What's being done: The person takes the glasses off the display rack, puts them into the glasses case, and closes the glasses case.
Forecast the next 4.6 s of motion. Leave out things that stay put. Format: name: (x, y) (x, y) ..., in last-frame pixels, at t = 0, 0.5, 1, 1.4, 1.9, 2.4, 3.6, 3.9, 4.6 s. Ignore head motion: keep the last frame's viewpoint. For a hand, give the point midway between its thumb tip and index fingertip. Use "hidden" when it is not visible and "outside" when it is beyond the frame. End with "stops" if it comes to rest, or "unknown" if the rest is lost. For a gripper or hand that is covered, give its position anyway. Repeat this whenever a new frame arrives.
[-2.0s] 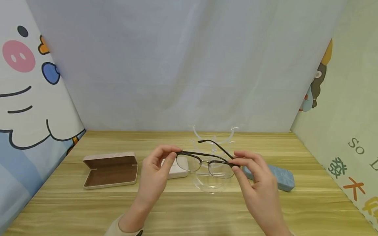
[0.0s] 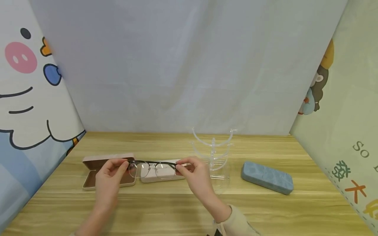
black-framed glasses: (152, 168) (139, 168) (122, 169) (114, 171) (109, 176) stops
left hand: (130, 159) (118, 158) (106, 159) (97, 163) (92, 168) (93, 170) (91, 162) (88, 164) (89, 167)
right hand: (174, 162) (161, 162) (148, 168) (138, 176) (129, 181) (127, 176) (131, 163) stops

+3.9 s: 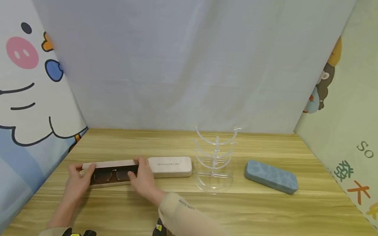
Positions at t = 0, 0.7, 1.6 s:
left hand: (91, 162) (91, 165) (98, 169)
right hand: (133, 162) (134, 163) (134, 171)

